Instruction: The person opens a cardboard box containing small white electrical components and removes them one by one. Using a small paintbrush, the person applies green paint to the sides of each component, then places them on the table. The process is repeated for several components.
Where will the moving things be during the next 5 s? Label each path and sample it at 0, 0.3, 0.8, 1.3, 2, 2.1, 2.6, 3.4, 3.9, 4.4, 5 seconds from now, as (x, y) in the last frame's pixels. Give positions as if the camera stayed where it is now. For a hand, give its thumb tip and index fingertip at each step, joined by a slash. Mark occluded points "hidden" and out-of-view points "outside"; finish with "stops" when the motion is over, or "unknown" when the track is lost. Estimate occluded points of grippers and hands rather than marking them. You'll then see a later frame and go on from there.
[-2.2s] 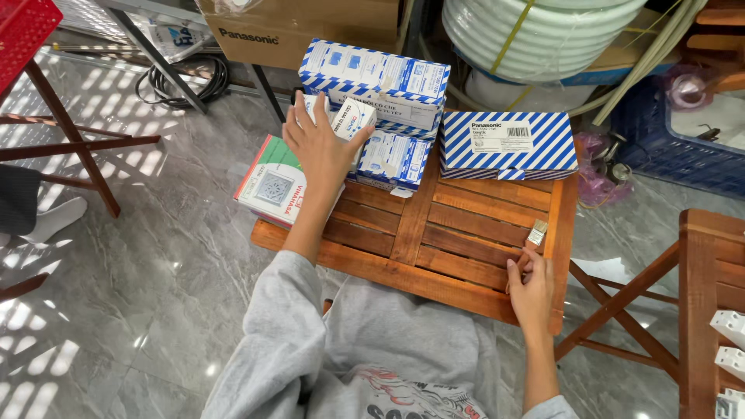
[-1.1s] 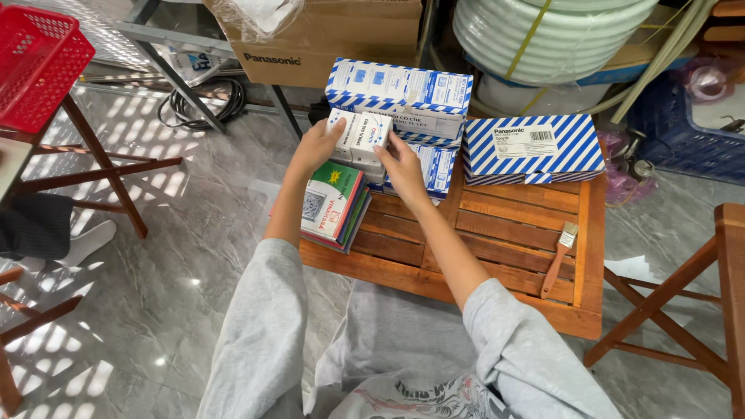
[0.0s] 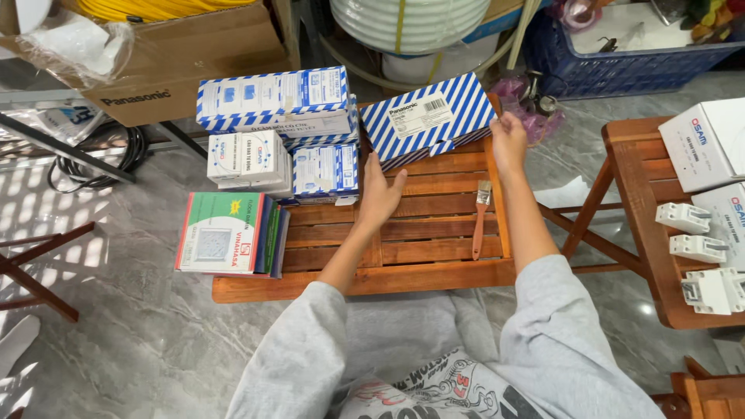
blue-striped Panasonic cardboard box: (427, 120) (430, 122) (446, 151) (431, 240) (385, 239) (384, 239) (386, 248) (382, 227) (381, 224) stops
left hand: (407, 173)/(377, 152) (407, 162)/(374, 146) (416, 189)/(381, 173) (389, 307)/(362, 269) (337, 291)/(315, 267) (335, 291)/(314, 267) (318, 265)/(308, 239) (337, 210)/(330, 186) (340, 223)/(332, 184) (309, 238)/(311, 219) (315, 247)/(317, 227)
right hand: (492, 118)/(507, 111) (479, 126)/(494, 117) (499, 162)/(517, 150) (499, 253)/(515, 240) (445, 264)/(461, 243) (445, 266)/(462, 244) (454, 241)/(467, 216) (426, 189)/(423, 167) (412, 214)/(416, 175) (468, 202)/(453, 188) (461, 205)/(450, 192)

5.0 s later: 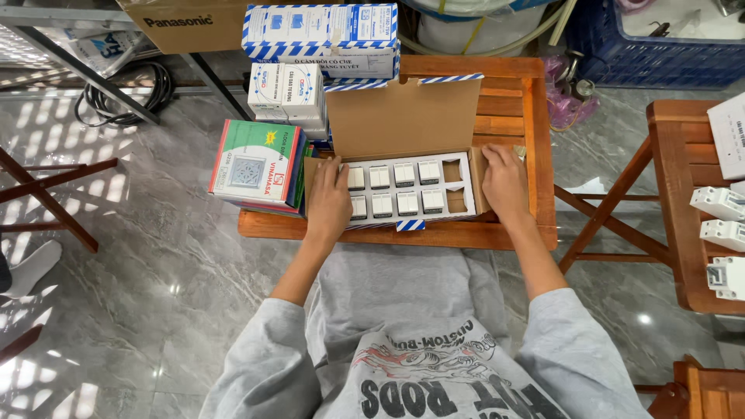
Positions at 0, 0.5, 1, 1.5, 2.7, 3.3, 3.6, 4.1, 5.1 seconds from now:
white and green switch module: (380, 177) (380, 178) (380, 177) (380, 175) (510, 116) stops
white and green switch module: (404, 175) (405, 174) (403, 173) (406, 173) (535, 118) (529, 117) stops
white and green switch module: (428, 172) hidden hidden hidden (549, 123) stops
left hand: (339, 187)/(344, 166) (364, 189)/(368, 164) (373, 190)/(375, 167) (372, 189)/(372, 166) (497, 127)/(504, 106) (506, 117)/(525, 100) (465, 126)/(475, 108) (379, 204)/(382, 184) (378, 224)/(381, 197)
right hand: (490, 162)/(481, 148) (414, 187)/(410, 160) (411, 185)/(408, 165) (415, 184)/(413, 163) (538, 136)/(541, 111) (527, 138)/(529, 102) (529, 137)/(534, 95) (441, 167)/(434, 142) (420, 219)/(414, 195)

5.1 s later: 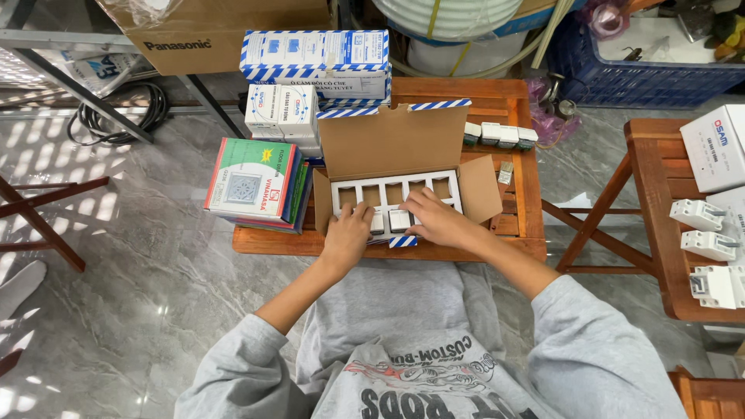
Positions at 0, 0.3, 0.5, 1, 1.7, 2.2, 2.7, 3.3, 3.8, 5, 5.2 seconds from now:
small paintbrush with orange handle: (504, 179) (504, 179) (504, 179) (504, 179) (504, 179) (504, 179) (513, 190) (522, 215) (560, 259) (494, 196) (454, 198)
white and green switch module: hidden hidden hidden (468, 147) hidden hidden (480, 157) (460, 164) hidden (393, 176) (382, 181)
white and green switch module: (376, 222) (371, 224) (370, 220) (486, 150) (484, 162) (486, 161) stops
white and green switch module: (399, 220) (396, 223) (397, 222) (521, 151) (510, 161) stops
white and green switch module: hidden hidden hidden (546, 157) (526, 164) (531, 160) stops
left hand: (368, 239)/(370, 213) (363, 241)/(363, 215) (361, 233)/(362, 206) (470, 169)/(479, 135) (470, 164)/(475, 152) (471, 158)/(478, 147) (486, 148)/(486, 135) (476, 134)/(475, 128) (460, 156)/(462, 154) (378, 170)/(400, 149) (365, 175)/(390, 154)
right hand: (408, 233)/(402, 210) (404, 238)/(402, 215) (406, 235)/(402, 213) (518, 172)/(524, 142) (513, 175)/(513, 152) (516, 178)/(518, 149) (514, 180)/(523, 174) (515, 234)/(505, 226) (549, 263)/(536, 249) (490, 203)/(483, 191) (446, 203)/(442, 192)

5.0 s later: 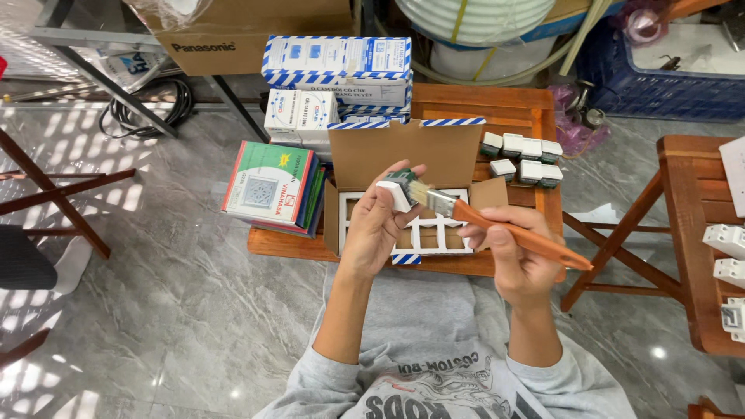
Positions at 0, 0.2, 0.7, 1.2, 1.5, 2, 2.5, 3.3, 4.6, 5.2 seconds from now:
small paintbrush with orange handle: (495, 226) (458, 224) (457, 220) (465, 215) (468, 219) (465, 215) (465, 212) (458, 219) (481, 221) (454, 238)
left hand: (382, 187)/(407, 164) (368, 191)/(396, 168) (375, 183)/(392, 165) (376, 182)/(389, 163) (386, 177)/(397, 159) (375, 175)/(385, 158) (376, 178)/(390, 160) (378, 182)/(393, 164) (382, 186)/(396, 169) (384, 185)/(399, 168)
right hand: (494, 227)/(489, 214) (448, 224)/(446, 212) (448, 218)/(439, 212) (461, 210)/(449, 209) (462, 211)/(452, 208) (462, 210)/(449, 208) (467, 212)/(452, 200) (458, 218)/(443, 210) (485, 211)/(469, 200) (451, 235)/(436, 231)

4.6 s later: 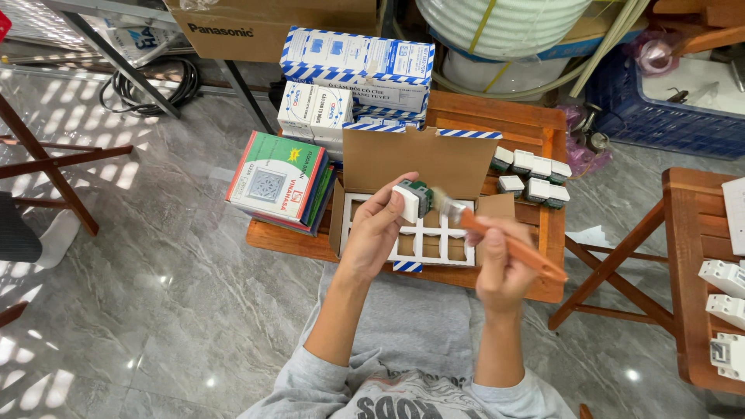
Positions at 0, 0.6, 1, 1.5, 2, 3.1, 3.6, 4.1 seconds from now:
small paintbrush with orange handle: (495, 236) (466, 251) (473, 263) (468, 236) (483, 241) (481, 244) (472, 252) (468, 259)
right hand: (502, 227)/(485, 215) (466, 248)/(450, 242) (474, 254)/(458, 246) (469, 243)/(457, 233) (473, 243)/(461, 234) (480, 238)/(473, 228) (463, 244)/(453, 237) (462, 247)/(449, 245)

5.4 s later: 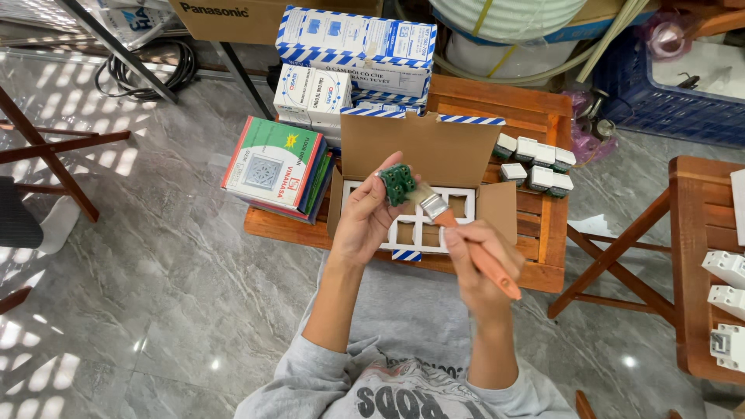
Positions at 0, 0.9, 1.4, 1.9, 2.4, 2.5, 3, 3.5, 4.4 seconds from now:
small paintbrush with orange handle: (466, 240) (484, 234) (481, 238) (453, 259) (473, 241) (489, 231) (482, 241) (491, 234) (485, 229)
white and green switch module: (397, 184) (400, 188) (402, 193) (408, 194) (396, 193) (397, 194) (405, 197) (405, 200) (411, 195)
left hand: (380, 176)/(398, 156) (382, 181)/(402, 158) (387, 187)/(404, 162) (392, 191)/(409, 164) (387, 197)/(397, 172) (387, 198)/(396, 167) (403, 210)/(405, 172) (409, 216)/(403, 176) (400, 195)/(412, 166)
right hand: (444, 230)/(443, 236) (474, 227)/(467, 233) (479, 228)/(469, 232) (450, 252)/(445, 253) (470, 241)/(473, 237) (485, 229)/(489, 225) (495, 234)/(492, 239) (505, 229)/(500, 229) (498, 227)/(493, 221)

